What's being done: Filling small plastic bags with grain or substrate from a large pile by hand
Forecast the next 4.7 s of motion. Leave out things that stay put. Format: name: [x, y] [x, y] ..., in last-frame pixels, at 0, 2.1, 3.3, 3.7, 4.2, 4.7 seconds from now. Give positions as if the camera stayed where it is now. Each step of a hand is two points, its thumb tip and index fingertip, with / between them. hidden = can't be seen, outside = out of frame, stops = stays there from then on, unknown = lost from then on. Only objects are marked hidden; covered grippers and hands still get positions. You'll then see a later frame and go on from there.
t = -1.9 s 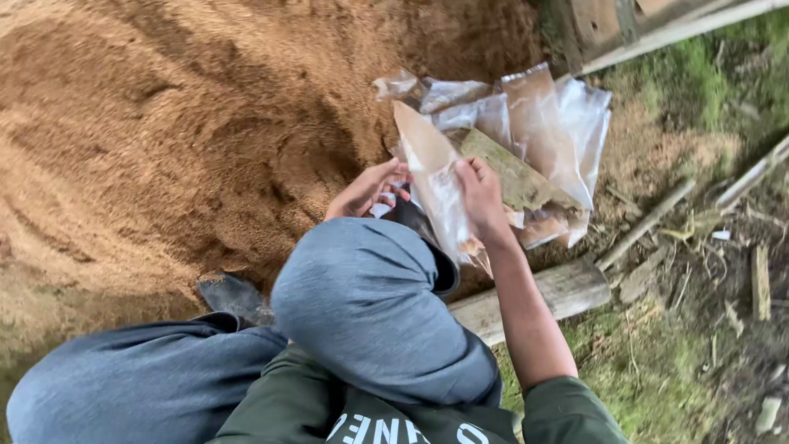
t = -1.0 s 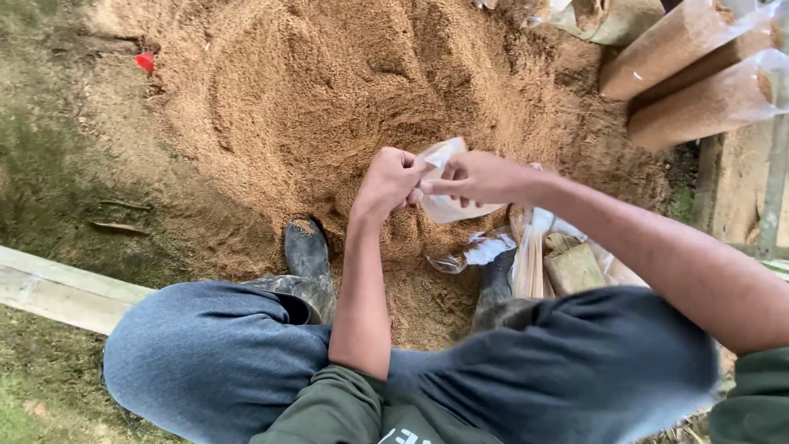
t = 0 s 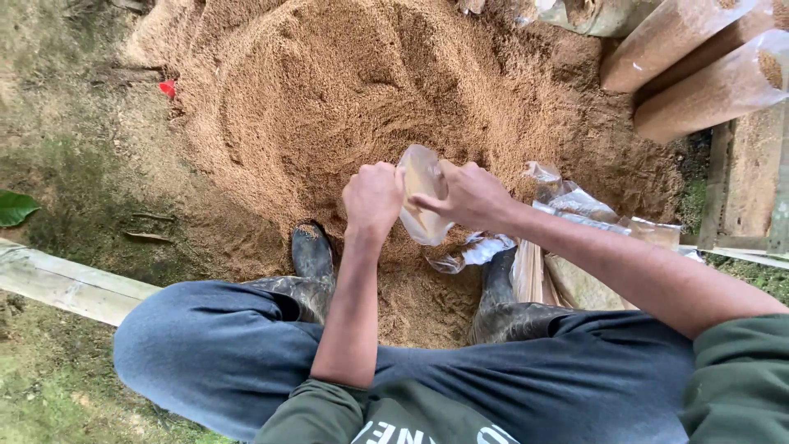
small clear plastic bag: [423, 195] [345, 208] [401, 216] [408, 212] [405, 221] [404, 235]
left hand: [402, 173]/[396, 185] [305, 193]/[311, 187] [377, 202]/[379, 224] [379, 188]/[384, 196] [386, 189]/[394, 204] [385, 190]/[393, 205]
right hand: [414, 195]/[438, 195] [394, 194]/[392, 199] [424, 164]/[399, 151] [421, 165]/[418, 150] [405, 191]/[395, 171] [415, 223]/[403, 215]

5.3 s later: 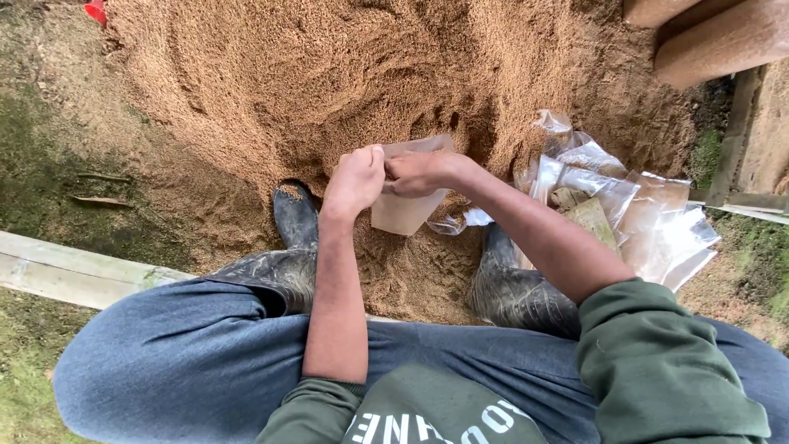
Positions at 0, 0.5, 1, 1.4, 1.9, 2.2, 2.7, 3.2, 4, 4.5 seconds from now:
small clear plastic bag: [407, 197] [395, 168] [382, 152] [406, 149] [401, 163] [389, 171] [459, 235] [428, 198] [421, 191] [428, 201]
left hand: [381, 156]/[389, 165] [357, 141]/[366, 158] [355, 150]/[366, 154] [398, 151]/[385, 166] [374, 167]/[358, 177] [357, 166]/[364, 152] [422, 206]/[429, 229] [404, 177]/[412, 190] [409, 144]/[419, 151] [408, 172]/[416, 166]
right hand: [377, 182]/[387, 185] [419, 78]/[412, 79] [397, 173]/[421, 113] [403, 166]/[411, 141] [415, 122]/[417, 102] [427, 116]/[433, 98] [445, 118]/[447, 97] [453, 119]/[451, 98] [426, 183]/[418, 161] [431, 214]/[430, 210]

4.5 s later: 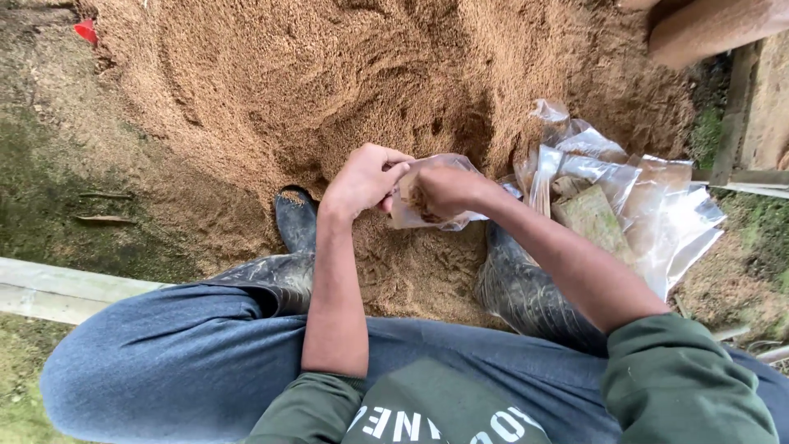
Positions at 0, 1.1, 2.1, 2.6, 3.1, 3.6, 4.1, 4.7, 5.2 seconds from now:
small clear plastic bag: [427, 195] [390, 192] [403, 204] [400, 179] [397, 158] [397, 159] [402, 145] [397, 170] [412, 195]
left hand: [405, 167]/[413, 160] [353, 165]/[352, 165] [370, 186]/[381, 193] [364, 159]/[374, 174] [365, 143]/[374, 156] [364, 132]/[373, 150] [371, 110]/[376, 107] [387, 123]/[395, 122] [400, 167]/[408, 157]
right hand: [431, 208]/[430, 204] [387, 200]/[383, 206] [394, 212]/[402, 212] [383, 209]/[392, 199] [400, 53]/[397, 63] [374, 145]/[368, 102] [408, 94]/[408, 70] [404, 165]/[389, 139] [414, 193]/[407, 185]

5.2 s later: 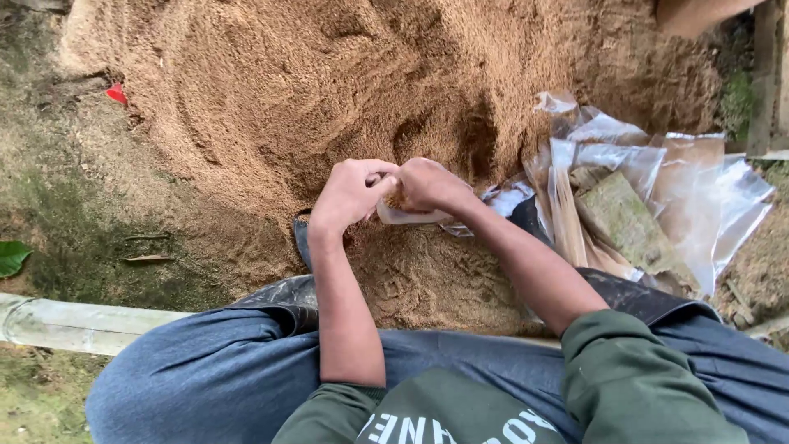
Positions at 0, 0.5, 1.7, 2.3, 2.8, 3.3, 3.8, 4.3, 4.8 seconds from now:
small clear plastic bag: [409, 207] [412, 196] [404, 200] [392, 208] [406, 202] [389, 191] [380, 175] [394, 191] [396, 196]
left hand: [393, 182]/[401, 171] [384, 177]/[391, 166] [368, 201]/[375, 225] [356, 188]/[363, 184] [376, 178]/[375, 177] [359, 178]/[368, 177] [354, 156]/[365, 150] [360, 168]/[376, 167] [368, 156]/[375, 181]
right hand: [417, 204]/[410, 197] [408, 197]/[406, 201] [392, 208]/[375, 209] [372, 203]/[368, 198] [402, 165]/[386, 164] [409, 172]/[413, 117] [425, 158]/[406, 150] [415, 135]/[414, 115] [371, 172]/[363, 150]

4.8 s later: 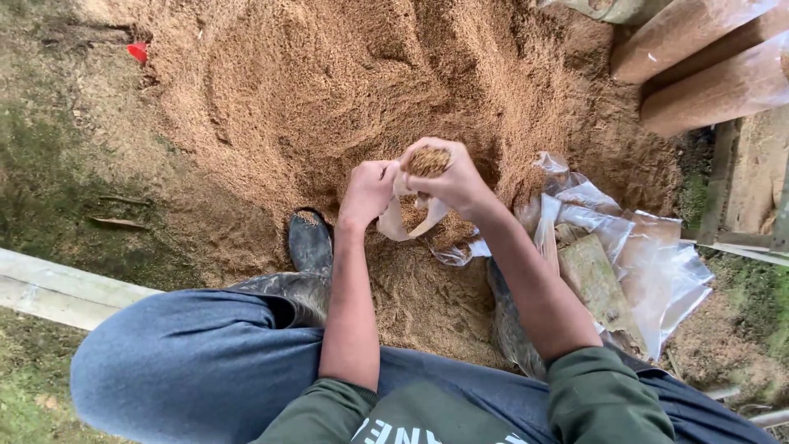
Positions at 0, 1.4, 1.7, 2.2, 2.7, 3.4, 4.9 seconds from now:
small clear plastic bag: [412, 210] [414, 233] [420, 235] [416, 239] [409, 228] [409, 228] [390, 204]
left hand: [394, 168]/[395, 192] [395, 211]/[401, 215] [395, 215]/[400, 215] [389, 214]/[395, 214] [388, 206]/[394, 212] [380, 201]/[384, 192] [350, 176]/[356, 173]
right hand: [403, 181]/[401, 159] [415, 235]/[411, 229] [405, 235]/[409, 234] [406, 224]/[402, 229] [402, 229]/[396, 232] [391, 235]/[398, 235] [414, 212]/[436, 164]

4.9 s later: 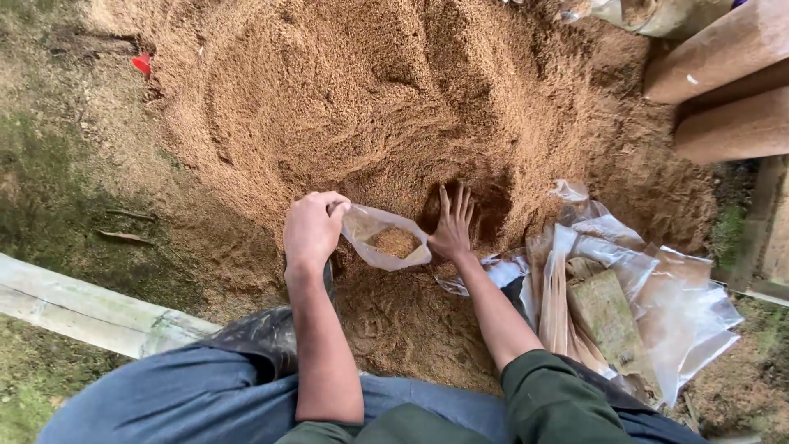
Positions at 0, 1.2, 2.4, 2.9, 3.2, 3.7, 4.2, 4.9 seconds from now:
small clear plastic bag: [386, 238] [394, 249] [402, 253] [401, 252] [405, 250] [403, 253] [399, 252] [400, 262]
left hand: [344, 208]/[351, 204] [383, 218]/[384, 214] [389, 213]/[391, 208] [390, 233]/[402, 222] [401, 231]/[410, 225] [392, 235]/[400, 229] [336, 203]/[325, 194] [407, 222]/[397, 211]
right hand: [417, 231]/[443, 184] [434, 183]/[444, 173] [402, 255]/[395, 235] [407, 253]/[405, 230] [407, 253]/[405, 229] [412, 250]/[406, 224] [406, 244]/[399, 225] [405, 247]/[402, 227]

